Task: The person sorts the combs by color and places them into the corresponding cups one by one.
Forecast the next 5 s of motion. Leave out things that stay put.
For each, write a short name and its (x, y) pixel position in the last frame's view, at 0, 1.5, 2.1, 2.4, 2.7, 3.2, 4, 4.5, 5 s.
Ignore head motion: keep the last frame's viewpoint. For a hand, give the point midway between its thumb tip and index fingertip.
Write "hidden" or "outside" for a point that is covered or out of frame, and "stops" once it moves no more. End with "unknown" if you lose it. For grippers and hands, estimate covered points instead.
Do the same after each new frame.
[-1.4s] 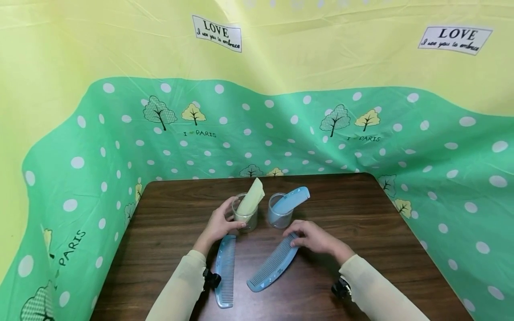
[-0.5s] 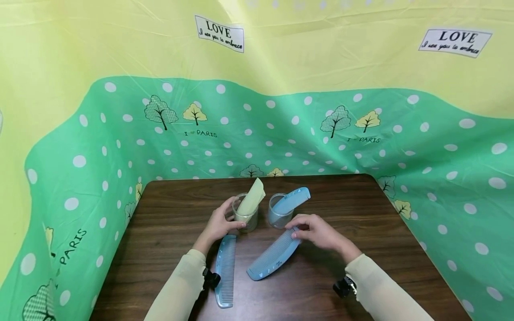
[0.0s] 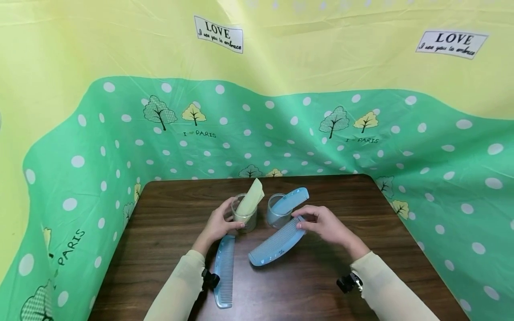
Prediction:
translucent blue comb: (277, 243) (298, 205) (303, 199) (301, 197) (298, 198) (294, 199) (290, 201) stops
right hand: (303, 223) (329, 192) (334, 183) (330, 181) (325, 183) (317, 182) (311, 183) stops

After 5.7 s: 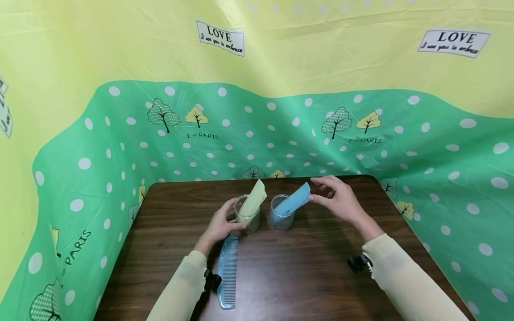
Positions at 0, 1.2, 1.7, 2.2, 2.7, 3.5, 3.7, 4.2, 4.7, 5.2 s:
right hand: (319, 189) (293, 212) (281, 222) (269, 231) (259, 242) (248, 247) (246, 246) (241, 248) stops

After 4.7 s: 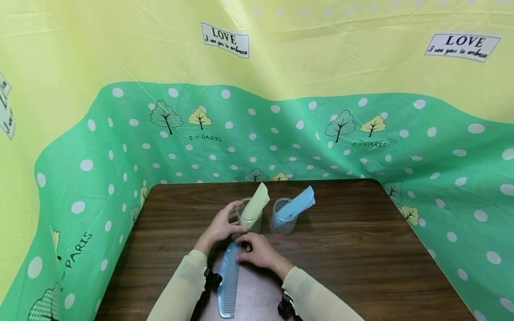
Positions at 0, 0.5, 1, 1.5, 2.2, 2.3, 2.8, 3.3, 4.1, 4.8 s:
translucent blue comb: (228, 279) (229, 279) (232, 284) (234, 285) (233, 281) (234, 280) (236, 278) (239, 272) (248, 260) (254, 250)
right hand: (243, 252) (242, 254) (244, 257) (247, 261) (253, 256) (254, 255) (257, 250) (261, 245) (269, 236) (279, 226)

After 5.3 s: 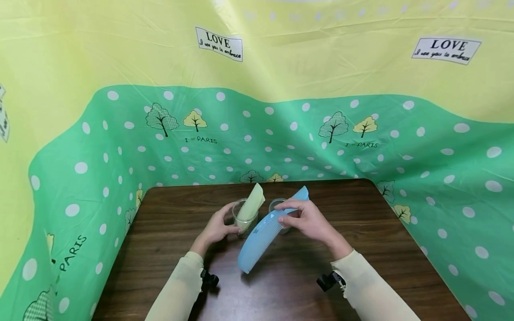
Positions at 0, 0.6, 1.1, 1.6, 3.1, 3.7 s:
translucent blue comb: (259, 239) (272, 223) (282, 212) (295, 200) (289, 202) (287, 205)
right hand: (285, 216) (299, 204) (311, 195) (327, 184) (313, 187) (308, 189)

